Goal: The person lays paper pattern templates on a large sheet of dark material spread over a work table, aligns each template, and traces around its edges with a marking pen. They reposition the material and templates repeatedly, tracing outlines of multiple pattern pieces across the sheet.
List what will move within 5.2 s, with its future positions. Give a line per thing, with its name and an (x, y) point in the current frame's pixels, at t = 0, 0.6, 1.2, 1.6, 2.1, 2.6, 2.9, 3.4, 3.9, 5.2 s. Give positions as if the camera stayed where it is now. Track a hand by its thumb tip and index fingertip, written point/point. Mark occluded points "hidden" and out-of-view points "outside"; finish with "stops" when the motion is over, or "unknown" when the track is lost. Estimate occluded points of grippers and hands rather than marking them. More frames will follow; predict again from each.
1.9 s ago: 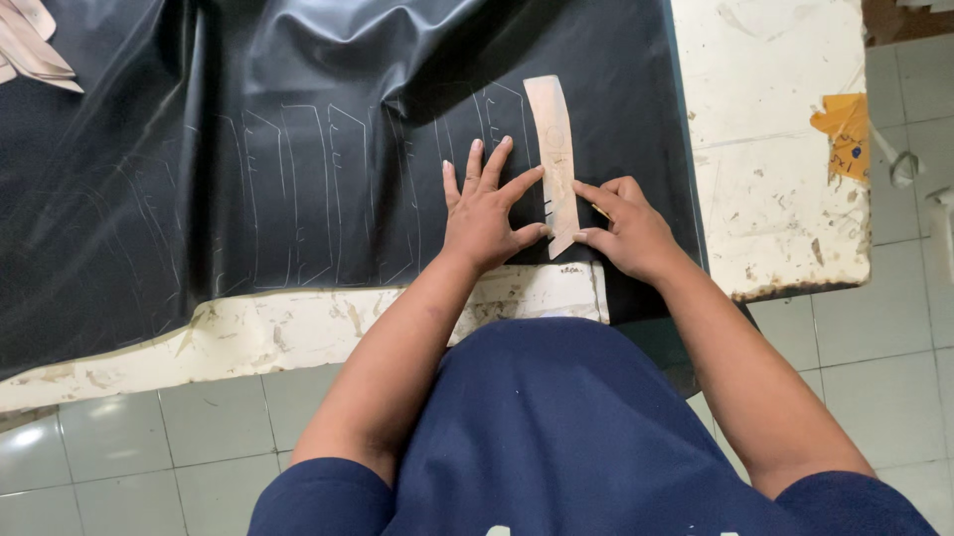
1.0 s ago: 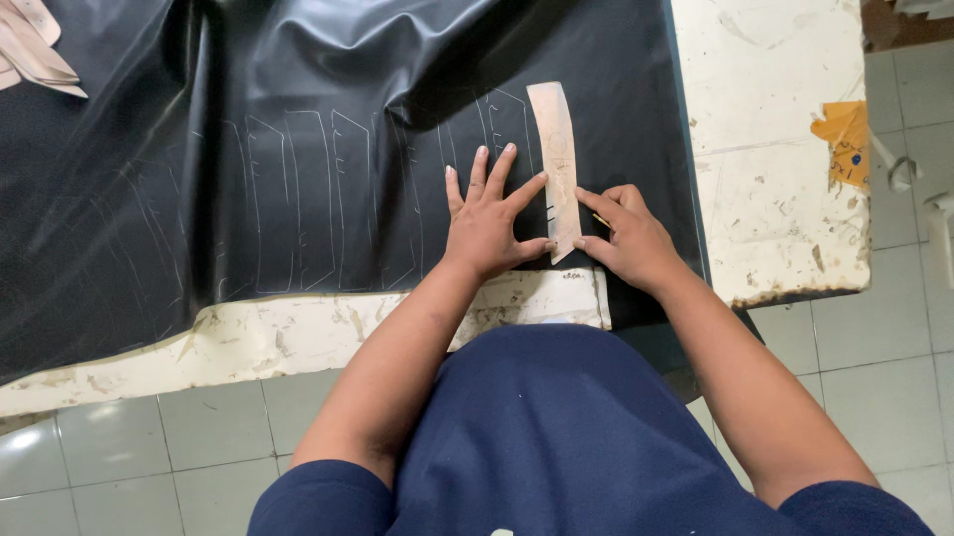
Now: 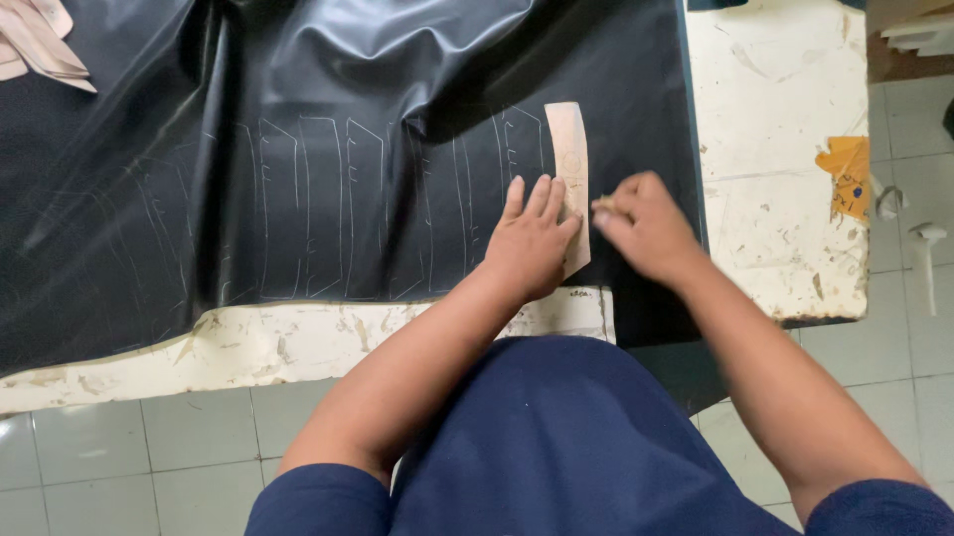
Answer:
beige notched pattern template strip: (574, 188) (536, 147) (499, 89) (532, 117) (597, 214) (583, 236) (548, 182) (516, 151) (526, 161) (741, 184)
thin gold marking pen: (604, 204) (519, 118) outside (549, 17) (638, 291) (599, 336) (565, 257) (532, 192) (532, 193) (778, 166)
left hand: (553, 254)/(572, 215) (536, 199)/(539, 177) (483, 153)/(501, 126) (517, 171)/(536, 146) (583, 270)/(599, 229) (565, 281)/(585, 249) (529, 219)/(549, 202) (499, 164)/(516, 170) (507, 172)/(525, 176) (674, 223)/(686, 159)
right hand: (595, 217)/(600, 202) (508, 128)/(515, 127) outside (542, 16)/(545, 16) (630, 291)/(627, 285) (587, 341)/(583, 333) (555, 263)/(552, 254) (519, 195)/(520, 190) (522, 197)/(523, 190) (749, 178)/(770, 151)

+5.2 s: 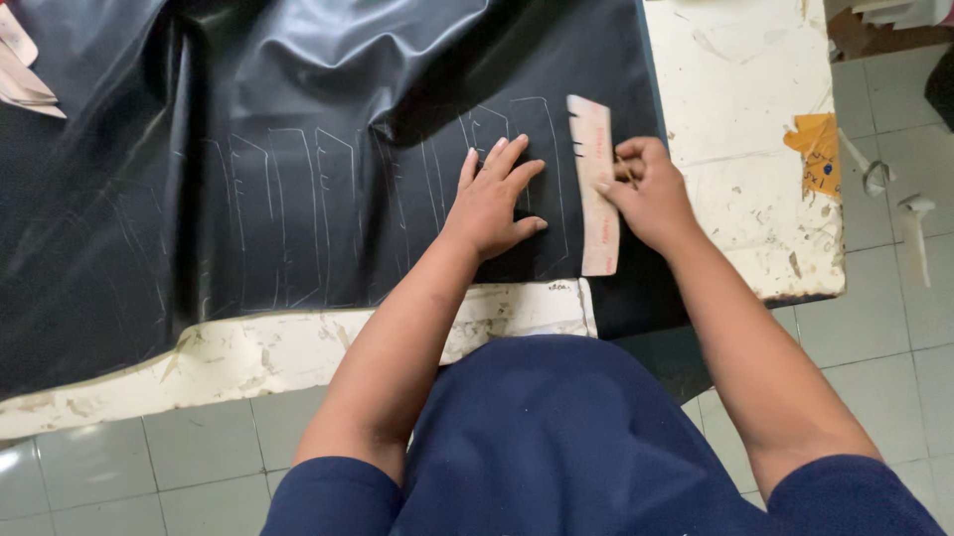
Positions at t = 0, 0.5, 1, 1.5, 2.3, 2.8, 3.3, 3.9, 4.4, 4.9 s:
beige notched pattern template strip: (596, 188) (680, 206) (715, 196) (701, 212) (714, 204) (728, 202) (768, 206) (743, 216) (653, 209) (641, 192)
thin gold marking pen: (626, 170) (716, 225) (751, 220) (734, 235) (745, 227) (760, 227) (798, 232) (778, 237) (672, 278) (664, 214)
left hand: (538, 228)/(543, 168) (666, 256)/(664, 193) (702, 248)/(697, 183) (690, 260)/(686, 201) (701, 251)/(698, 192) (717, 252)/(714, 191) (756, 257)/(752, 195) (745, 267)/(743, 262) (689, 257)/(671, 254) (692, 250)/(679, 231)
right hand: (601, 183)/(619, 155) (699, 250)/(697, 212) (733, 249)/(728, 204) (719, 261)/(715, 220) (729, 254)/(726, 211) (744, 254)/(742, 211) (783, 258)/(780, 214) (767, 268)/(761, 228) (664, 292)/(660, 285) (651, 225)/(649, 224)

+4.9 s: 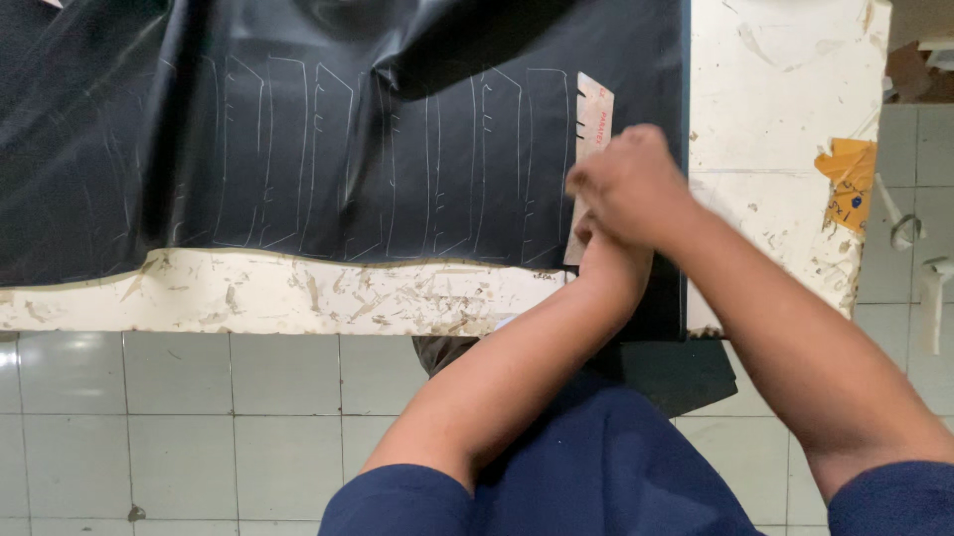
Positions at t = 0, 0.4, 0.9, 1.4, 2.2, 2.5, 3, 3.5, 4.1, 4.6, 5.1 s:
beige notched pattern template strip: (590, 161) (597, 155) (603, 159) (610, 157) (608, 97) (618, 88) (648, 149) (649, 171) (665, 179) (764, 94) (771, 183)
thin gold marking pen: (585, 176) (590, 115) (598, 122) (610, 86) outside outside (682, 136) (683, 271) (706, 194) (757, 174) (812, 152)
left hand: (634, 236)/(625, 213) (627, 192)/(591, 156) (629, 183)/(601, 141) (628, 181)/(613, 142) (600, 183)/(613, 116) (601, 187)/(620, 106) (622, 184)/(651, 138) (627, 229)/(651, 161) (652, 237)/(650, 147) (701, 225)/(691, 121) (740, 243)/(759, 180)
right hand: (573, 190)/(574, 189) (594, 112)/(598, 113) (602, 116)/(601, 116) (606, 93)/(611, 94) outside outside (683, 136)/(684, 132) (674, 275)/(670, 264) (696, 205)/(686, 207) (809, 142)/(802, 132) (786, 177)/(807, 152)

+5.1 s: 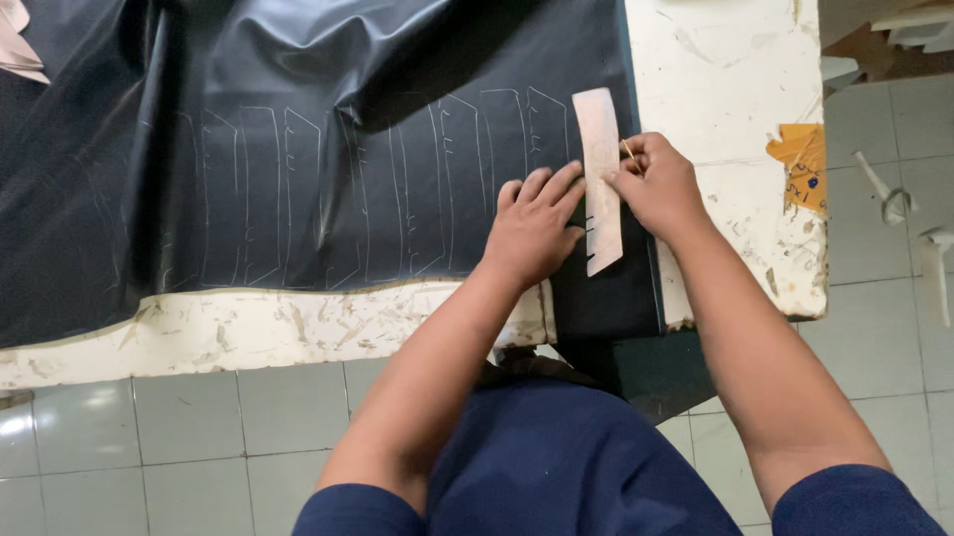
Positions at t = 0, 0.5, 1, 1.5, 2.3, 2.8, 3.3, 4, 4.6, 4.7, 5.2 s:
beige notched pattern template strip: (602, 180) (642, 151) (645, 172) (645, 182) (650, 179) (649, 173) (651, 176) (660, 174) (669, 178) (668, 178) (675, 183)
thin gold marking pen: (628, 150) (672, 197) (679, 218) (680, 232) (686, 229) (692, 221) (688, 228) (694, 228) (707, 238) stops
left hand: (575, 235)/(581, 179) (621, 205)/(620, 143) (625, 226)/(627, 162) (628, 236)/(628, 174) (638, 232)/(634, 172) (634, 226)/(628, 166) (638, 230)/(632, 169) (643, 229)/(642, 165) (653, 233)/(650, 172) (652, 231)/(649, 170) (661, 251)/(656, 175)
right hand: (608, 174)/(627, 150) (656, 246)/(658, 179) (655, 262)/(662, 199) (655, 272)/(662, 210) (663, 267)/(668, 207) (659, 258)/(672, 201) (664, 262)/(671, 209) (673, 261)/(678, 207) (680, 267)/(686, 212) stops

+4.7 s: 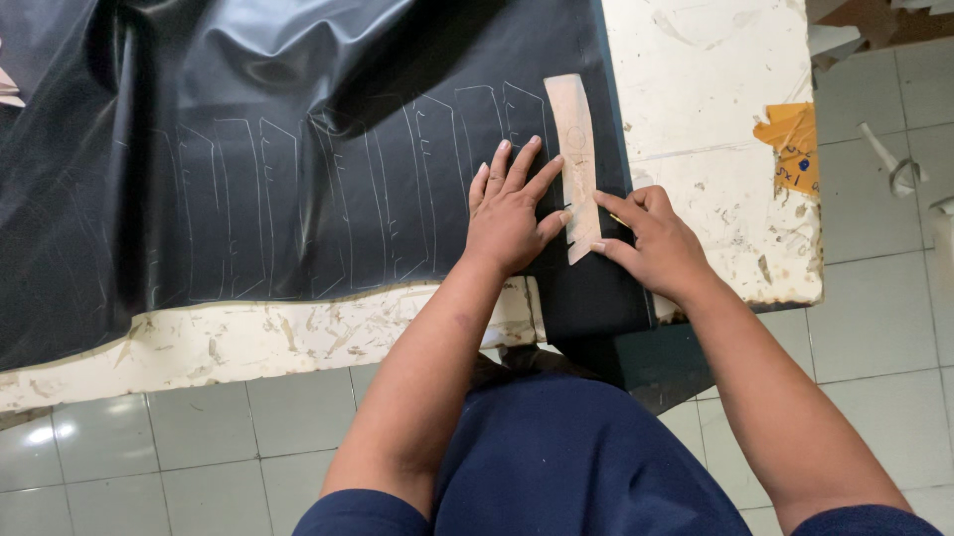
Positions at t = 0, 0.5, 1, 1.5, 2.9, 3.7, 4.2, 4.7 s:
beige notched pattern template strip: (578, 167) (584, 172) (593, 177) (594, 181) (501, 183) (453, 123) (465, 122) (516, 119)
thin gold marking pen: (619, 220) (623, 224) (632, 231) (634, 232) (454, 202) (405, 27) (463, 20) (539, 69)
left hand: (567, 218)/(560, 160) (574, 236)/(565, 165) (564, 216)/(576, 168) (588, 272)/(578, 174) (533, 276)/(527, 240) (466, 163)/(467, 145) (470, 180)/(467, 113) (507, 163)/(519, 101)
right hand: (596, 249)/(600, 198) (600, 252)/(604, 202) (611, 261)/(614, 208) (613, 263)/(616, 210) (443, 217)/(456, 209) (399, 29)/(411, 26) (457, 9)/(464, 17) (547, 59)/(544, 70)

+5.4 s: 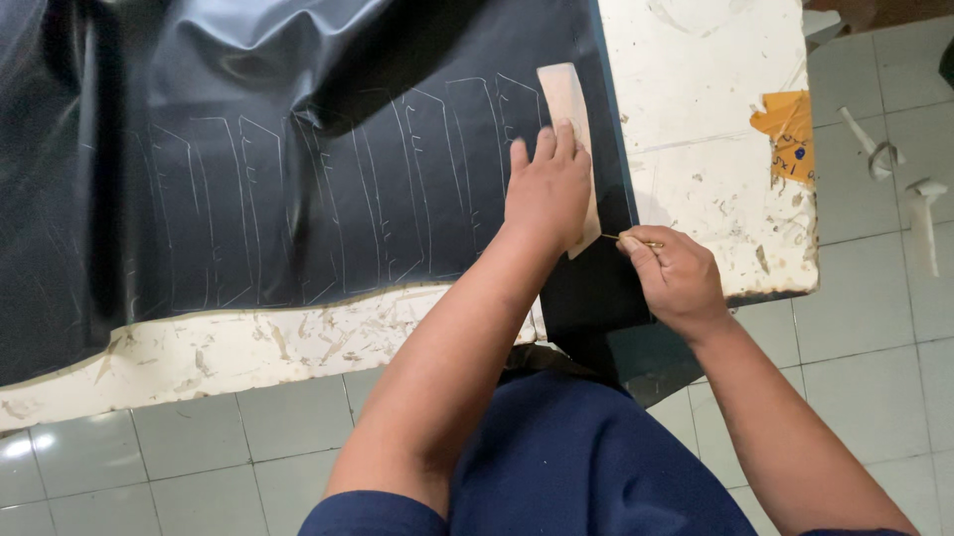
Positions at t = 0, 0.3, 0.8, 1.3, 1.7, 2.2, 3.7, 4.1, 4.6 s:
beige notched pattern template strip: (577, 158) (577, 159) (574, 162) (570, 173) (573, 166) (568, 158) (512, 236) (365, 257) (308, 315)
thin gold marking pen: (629, 240) (604, 269) (601, 261) (598, 235) (592, 234) (587, 208) hidden hidden hidden
large black leather-like sheet: (252, 159) (252, 159) (252, 159) (252, 159) (252, 159) (252, 159) (252, 159) (209, 197) (214, 183)
left hand: (567, 197)/(577, 142) (580, 193)/(581, 155) (577, 190)/(577, 168) (566, 173)/(567, 177) (564, 164)/(564, 170) (560, 160)/(558, 163) (514, 277)/(494, 239) (371, 298)/(362, 270) (267, 348)/(286, 325)
right hand: (630, 241)/(628, 236) (594, 274)/(597, 267) (592, 265)/(586, 258) (587, 237)/(587, 229) (584, 244)/(581, 239) (573, 211)/(572, 210) (616, 283)/(606, 256) (607, 295)/(649, 268) (659, 285)/(686, 288)

